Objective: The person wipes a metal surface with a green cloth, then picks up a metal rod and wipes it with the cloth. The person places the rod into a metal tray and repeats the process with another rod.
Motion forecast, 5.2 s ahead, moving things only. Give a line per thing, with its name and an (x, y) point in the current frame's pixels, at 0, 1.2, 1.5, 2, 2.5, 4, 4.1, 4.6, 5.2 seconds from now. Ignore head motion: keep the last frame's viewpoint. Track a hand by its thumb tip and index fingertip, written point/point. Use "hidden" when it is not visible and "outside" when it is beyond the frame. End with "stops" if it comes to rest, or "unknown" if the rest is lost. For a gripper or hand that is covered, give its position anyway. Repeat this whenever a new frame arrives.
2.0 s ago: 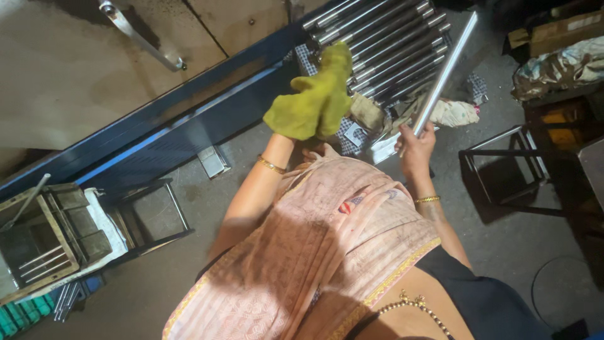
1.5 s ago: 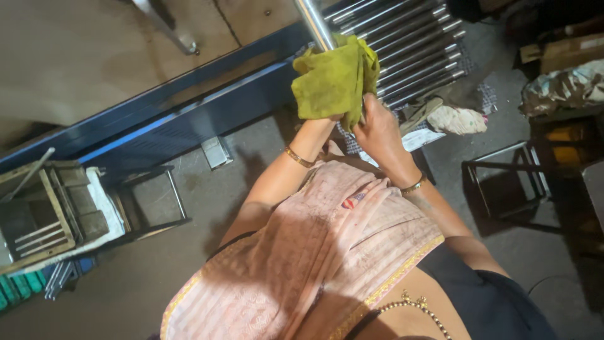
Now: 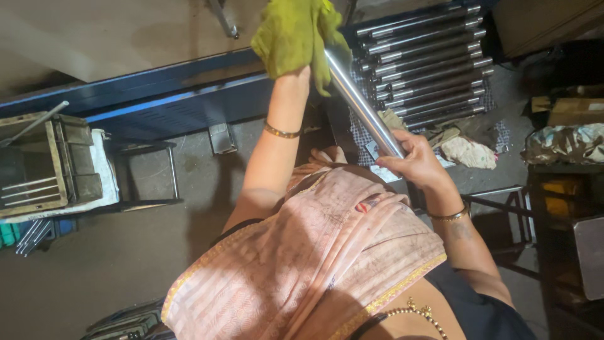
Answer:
shiny steel tube: (344, 85) (350, 81) (337, 106) (351, 70) (347, 69) (333, 85) (325, 91) (278, 79) (295, 93)
green cloth: (295, 36) (376, 127) (373, 141) (364, 117) (389, 107) (367, 105) (369, 113) (382, 146) (387, 138)
left hand: (304, 1)/outside (401, 131)/(405, 119) (393, 142)/(396, 131) (372, 130)/(375, 119) (332, 32)/(337, 28) (336, 57)/(327, 71) (321, 56)/(315, 67) (238, 42)/(246, 55) (274, 58)/(272, 69)
right hand: (379, 164)/(376, 143) (490, 118)/(448, 75) (483, 129)/(440, 66) (367, 159)/(366, 123) (373, 141)/(375, 125) (341, 130)/(347, 106) (345, 136)/(352, 110) (373, 152)/(376, 151) (389, 134)/(400, 130)

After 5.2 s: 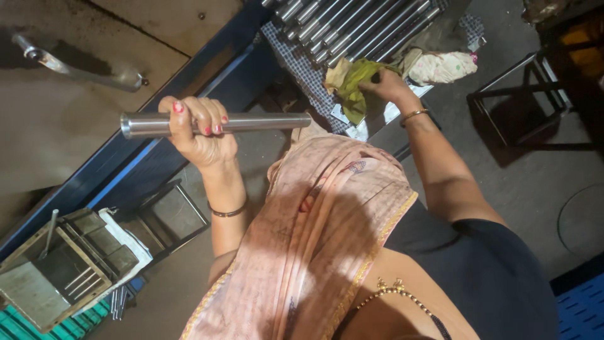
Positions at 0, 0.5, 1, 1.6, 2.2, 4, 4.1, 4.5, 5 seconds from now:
shiny steel tube: (219, 123) (219, 115) (230, 110) (240, 100) (229, 120) hidden (380, 14) outside (452, 36)
green cloth: (359, 87) (356, 71) (341, 28) (350, 28) stops
thin cleaning rod with beige rag: (408, 62) (408, 62) (408, 62) (411, 56) (414, 60) hidden (389, 111) (443, 53) (492, 1)
left hand: (177, 105)/(183, 113) (188, 96)/(192, 108) (202, 91)/(205, 106) (210, 81)/(211, 93) (199, 103)/(200, 114) unknown
right hand: (357, 86)/(368, 73) (358, 71)/(353, 55) (352, 23)/(360, 18) (411, 43)/(444, 31) (427, 32)/(448, 19) (401, 79)/(404, 46) (427, 47)/(448, 13) (484, 1)/outside (433, 30)/(444, 29)

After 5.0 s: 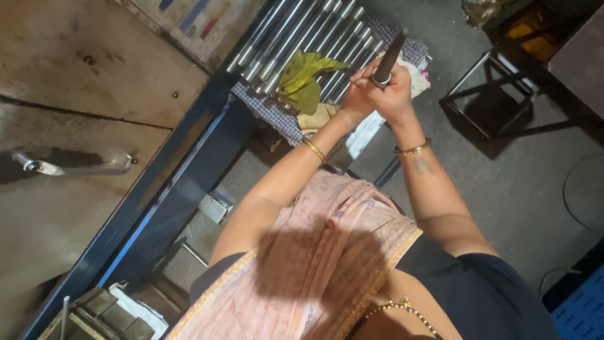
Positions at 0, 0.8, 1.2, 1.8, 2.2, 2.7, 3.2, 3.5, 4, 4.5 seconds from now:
shiny steel tube: (379, 82) (363, 118) (347, 130) (300, 166) (237, 213) (196, 194) (228, 189) (213, 222) (185, 278) (195, 311)
thin cleaning rod with beige rag: (387, 64) (409, 80) (379, 97) (360, 98) (341, 109) (344, 107) (319, 125) stops
left hand: (391, 82)/(394, 63) (379, 122)/(371, 113) (347, 143)/(340, 135) (296, 181)/(289, 175) (244, 218)/(235, 212) (207, 208)/(198, 210) (229, 204)/(216, 196) (229, 217)/(213, 210) (193, 251)/(190, 252) (210, 299)/(201, 295)
right hand: (360, 82)/(368, 80) (436, 60)/(417, 61) (390, 72)/(380, 78) (372, 61)/(364, 68) (389, 40)/(374, 48) (365, 46)/(368, 43) (276, 102)/(266, 85) (218, 231)/(197, 227) (205, 302)/(184, 304) (200, 316)/(178, 321)

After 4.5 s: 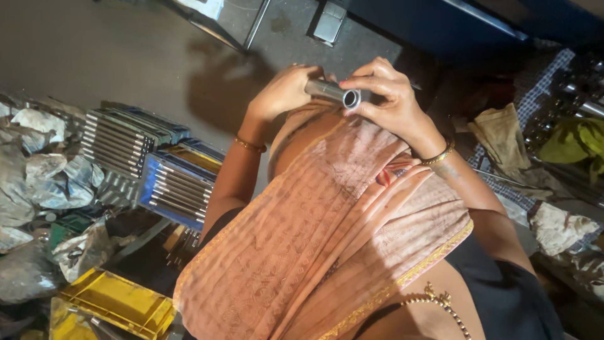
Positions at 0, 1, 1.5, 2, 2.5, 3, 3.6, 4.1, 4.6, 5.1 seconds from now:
shiny steel tube: (327, 91) (326, 88) (313, 32) (356, 60) (355, 67) (356, 70) (349, 73) (361, 72) (411, 99) (509, 140)
left hand: (329, 98)/(324, 81) (353, 92)/(352, 82) (324, 22)/(319, 28) (347, 60)/(362, 49) (355, 46)/(365, 63) (354, 46)/(360, 62) (336, 59)/(350, 64) (353, 53)/(365, 64) (398, 14)/(397, 31) (558, 107)/(544, 106)
right hand: (348, 110)/(344, 85) (330, 105)/(326, 70) (384, 96)/(396, 57) (329, 89)/(342, 57) (333, 94)/(347, 66) (345, 104)/(359, 75) (365, 79)/(377, 60) (363, 82)/(378, 65) (424, 150)/(446, 129) (486, 159)/(509, 154)

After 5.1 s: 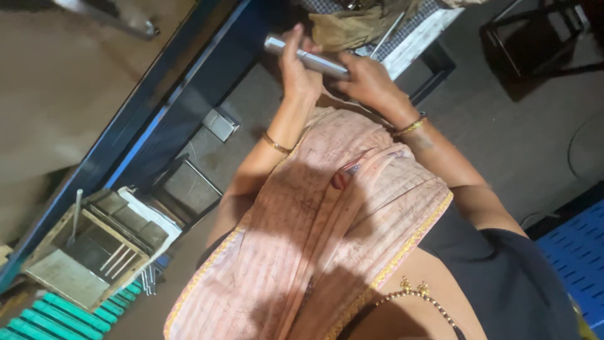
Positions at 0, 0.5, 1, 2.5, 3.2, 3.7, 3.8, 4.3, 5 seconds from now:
shiny steel tube: (321, 64) (455, 91) (433, 94) (415, 66) (417, 65) (421, 70) (423, 77) (453, 90) (435, 64)
small metal gauge: hidden hidden (357, 47) (376, 28) (384, 27) (389, 30) (391, 32) (401, 64) (410, 41)
left hand: (298, 24)/(297, 30) (364, 53)/(356, 58) (369, 45)/(346, 27) (371, 18)/(376, 37) (378, 19)/(381, 38) (389, 18)/(394, 33) (388, 19)/(391, 32) (408, 48)/(405, 58) (419, 55)/(421, 57)
right hand: (334, 86)/(338, 61) (435, 97)/(447, 97) (421, 104)/(431, 100) (404, 80)/(424, 74) (408, 81)/(421, 72) (410, 85)/(423, 78) (410, 94)/(419, 87) (434, 94)/(444, 94) (418, 80)/(426, 80)

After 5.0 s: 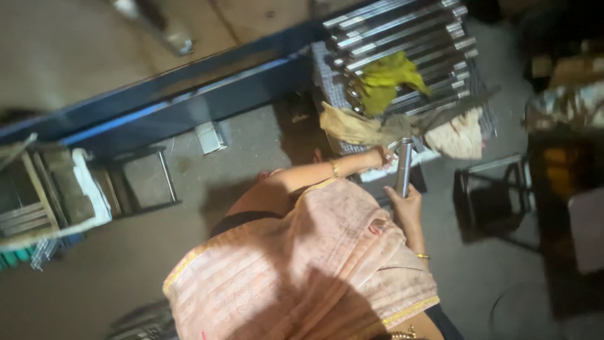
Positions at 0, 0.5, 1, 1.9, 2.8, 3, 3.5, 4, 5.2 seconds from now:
shiny steel tube: (403, 181) (293, 144) (214, 158) (129, 185) (75, 154) (55, 155) (42, 180) outside outside
small metal gauge: (391, 153) (403, 147) (403, 147) hidden hidden hidden hidden hidden hidden
left hand: (393, 168)/(394, 170) (304, 149)/(310, 135) (231, 152)/(231, 143) (144, 186)/(126, 171) (146, 146)/(130, 136) (124, 142)/(119, 132) (61, 166)/(70, 163) outside/(21, 174) (16, 176)/(15, 197)
right hand: (386, 187)/(392, 190) (296, 154)/(295, 145) (228, 161)/(229, 161) (178, 194)/(180, 188) (134, 158)/(131, 155) (125, 158)/(121, 156) (80, 159)/(82, 161) (32, 147)/(35, 147) (32, 135)/(38, 133)

